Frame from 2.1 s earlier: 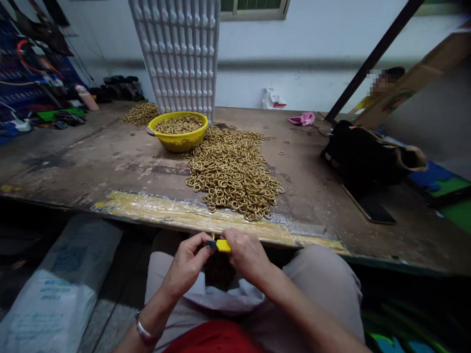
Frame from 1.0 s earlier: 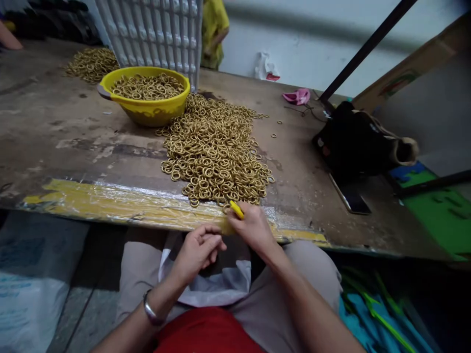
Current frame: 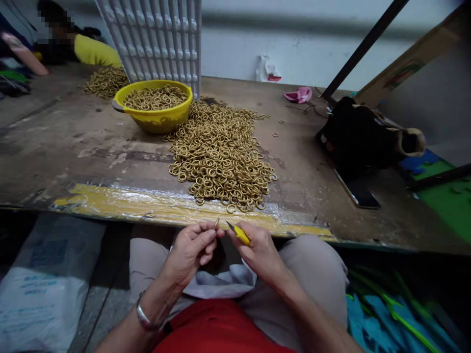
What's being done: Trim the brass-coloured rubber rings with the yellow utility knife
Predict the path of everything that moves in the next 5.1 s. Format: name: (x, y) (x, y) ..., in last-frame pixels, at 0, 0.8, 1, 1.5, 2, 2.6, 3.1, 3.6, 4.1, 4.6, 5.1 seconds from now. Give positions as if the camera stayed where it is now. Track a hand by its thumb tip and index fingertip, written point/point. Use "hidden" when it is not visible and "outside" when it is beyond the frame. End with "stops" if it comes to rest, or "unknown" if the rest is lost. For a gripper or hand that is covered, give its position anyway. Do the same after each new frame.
yellow utility knife: (241, 234) (230, 245) (228, 248) (228, 213) (237, 220) (245, 229) (232, 245) (225, 206) (221, 200) (236, 233) (236, 249)
brass-coloured rubber ring: (216, 225) (218, 236) (216, 237) (210, 247) hidden hidden hidden hidden hidden hidden hidden
brass-coloured rubber ring: hidden hidden hidden hidden (215, 225) (219, 233) (219, 235) (210, 243) hidden hidden hidden
left hand: (218, 232)/(218, 230) (218, 245)/(215, 249) (216, 247)/(215, 248) (207, 246)/(202, 260) (210, 229)/(213, 228) (220, 237)/(221, 243) (218, 244)/(215, 250) (209, 246)/(204, 257) (208, 230)/(208, 234) (214, 238)/(214, 246) (217, 245)/(217, 247)
right hand: (232, 232)/(239, 243) (236, 244)/(231, 245) (231, 242)/(229, 246) (237, 217)/(234, 215) (219, 222)/(221, 228) (227, 232)/(228, 238) (235, 239)/(230, 240) (236, 213)/(231, 208) (228, 206)/(228, 205) (224, 244)/(224, 249) (235, 251)/(228, 251)

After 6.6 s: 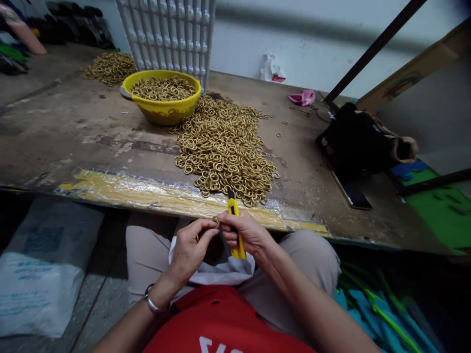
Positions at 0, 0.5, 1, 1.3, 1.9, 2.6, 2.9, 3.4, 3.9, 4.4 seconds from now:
yellow utility knife: (234, 216) (228, 235) (227, 231) (231, 205) (231, 220) (232, 239) (227, 242) (227, 202) (225, 191) (241, 226)
brass-coloured rubber ring: (216, 222) (216, 226) (215, 225) (208, 226) hidden hidden hidden hidden hidden hidden
brass-coloured rubber ring: hidden hidden hidden hidden (216, 220) (215, 231) (216, 230) (212, 259) hidden hidden
left hand: (216, 230)/(216, 228) (216, 231)/(212, 234) (217, 234)/(212, 243) (205, 227)/(200, 239) (214, 227)/(213, 223) (220, 239)/(216, 242) (220, 239)/(213, 244) (213, 271)/(202, 274) (207, 232)/(207, 241) (218, 231)/(220, 237)
right hand: (218, 217)/(226, 222) (236, 239)/(229, 237) (239, 227)/(234, 228) (240, 211)/(236, 207) (218, 219)/(222, 232) (233, 242)/(225, 241) (235, 244)/(225, 241) (238, 206)/(235, 205) (234, 193)/(232, 193) (225, 228)/(226, 236)

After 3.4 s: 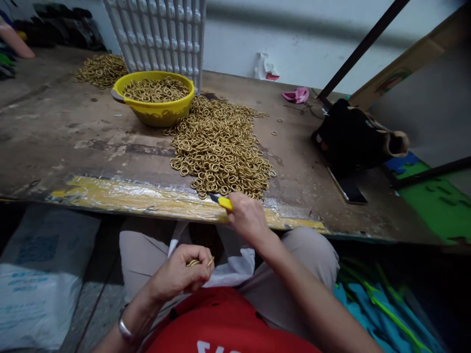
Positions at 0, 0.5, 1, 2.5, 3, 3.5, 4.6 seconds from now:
yellow utility knife: (224, 203) (222, 192) (239, 227) (237, 186) (238, 220) (228, 236) (239, 207)
left hand: (212, 275)/(200, 277) (204, 235)/(205, 243) (216, 234)/(218, 239) (215, 253)/(218, 235) (218, 228)/(217, 230) (219, 236)/(216, 243) (214, 218)/(215, 216)
right hand: (235, 207)/(232, 206) (231, 194)/(229, 193) (223, 230)/(224, 237) (240, 191)/(241, 193) (220, 219)/(220, 226) (237, 239)/(228, 237) (226, 215)/(228, 221)

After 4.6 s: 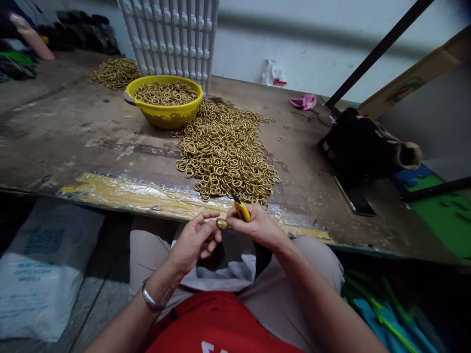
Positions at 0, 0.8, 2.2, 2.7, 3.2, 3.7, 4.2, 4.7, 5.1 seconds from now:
yellow utility knife: (243, 211) (232, 242) (242, 213) (239, 195) (263, 189) (257, 218) (249, 226) (241, 239) (238, 231)
brass-coloured rubber ring: (222, 224) (222, 231) (220, 242) (220, 238) hidden hidden hidden hidden hidden
brass-coloured rubber ring: hidden hidden hidden hidden hidden (232, 222) (234, 238) (225, 232) (227, 232)
left hand: (217, 221)/(218, 219) (219, 239)/(221, 243) (220, 252)/(215, 262) (220, 238)/(221, 235) (216, 228)/(223, 241) (222, 234)/(223, 234) (227, 243)/(232, 242) (226, 235)/(221, 239) (228, 243)/(222, 253)
right hand: (229, 218)/(231, 224) (241, 245)/(231, 241) (252, 219)/(248, 220) (247, 199)/(244, 199) (247, 188)/(249, 193) (238, 219)/(240, 224) (234, 233)/(241, 237) (239, 240)/(240, 245) (252, 234)/(246, 232)

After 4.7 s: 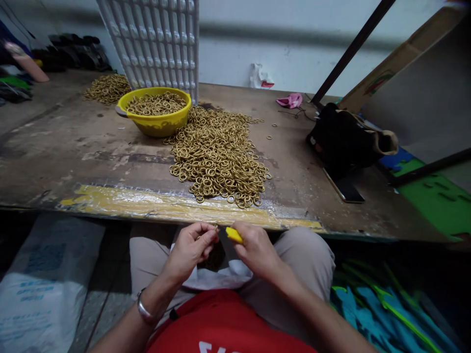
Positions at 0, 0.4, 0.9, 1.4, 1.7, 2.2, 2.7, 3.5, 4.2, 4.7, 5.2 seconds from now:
yellow utility knife: (233, 234) (231, 228) (225, 201) (237, 211) (238, 217) (228, 233) (233, 212) (232, 212) (227, 234) (238, 209) (239, 200)
brass-coloured rubber ring: (217, 228) (218, 228) (203, 230) hidden hidden hidden hidden hidden hidden hidden hidden
brass-coloured rubber ring: hidden hidden hidden (215, 221) (217, 222) (214, 225) (216, 238) hidden hidden hidden hidden
left hand: (217, 230)/(214, 236) (219, 238)/(214, 248) (204, 225)/(210, 226) (211, 224)/(215, 226) (214, 230)/(217, 233) (216, 231)/(215, 239) (212, 239)/(205, 258) (211, 226)/(211, 233) (215, 233)/(213, 241) (211, 234)/(207, 249) (213, 227)/(212, 235)
right hand: (232, 236)/(233, 240) (245, 229)/(239, 228) (235, 205)/(232, 204) (220, 214)/(221, 219) (220, 221)/(221, 229) (237, 236)/(225, 231) (244, 216)/(237, 211) (214, 219)/(219, 228) (235, 237)/(224, 234) (248, 215)/(243, 212) (246, 204)/(243, 203)

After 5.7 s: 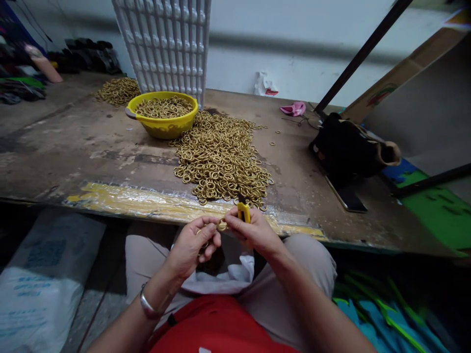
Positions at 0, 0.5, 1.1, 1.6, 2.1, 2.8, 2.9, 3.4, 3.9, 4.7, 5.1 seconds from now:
yellow utility knife: (244, 213) (240, 227) (245, 223) (232, 203) (236, 221) (225, 238) (225, 238) (224, 239) (241, 212) (230, 223) (225, 241)
brass-coloured rubber ring: (222, 226) (219, 228) (227, 258) hidden hidden hidden hidden hidden hidden hidden hidden
brass-coloured rubber ring: hidden hidden hidden hidden (213, 225) (214, 231) (213, 230) (214, 229) (199, 235) hidden hidden
left hand: (217, 225)/(217, 225) (221, 235)/(219, 239) (227, 265)/(215, 275) (208, 238)/(217, 238) (212, 229)/(214, 229) (212, 236)/(211, 242) (212, 235)/(210, 242) (211, 237)/(210, 245) (194, 236)/(192, 252) (213, 236)/(211, 238) (211, 235)/(209, 239)
right hand: (226, 216)/(230, 224) (226, 228)/(226, 238) (251, 227)/(245, 226) (240, 206)/(238, 206) (219, 221)/(220, 227) (231, 241)/(223, 238) (232, 240)/(224, 237) (231, 239)/(223, 235) (249, 218)/(247, 216) (214, 224)/(221, 233) (231, 245)/(225, 244)

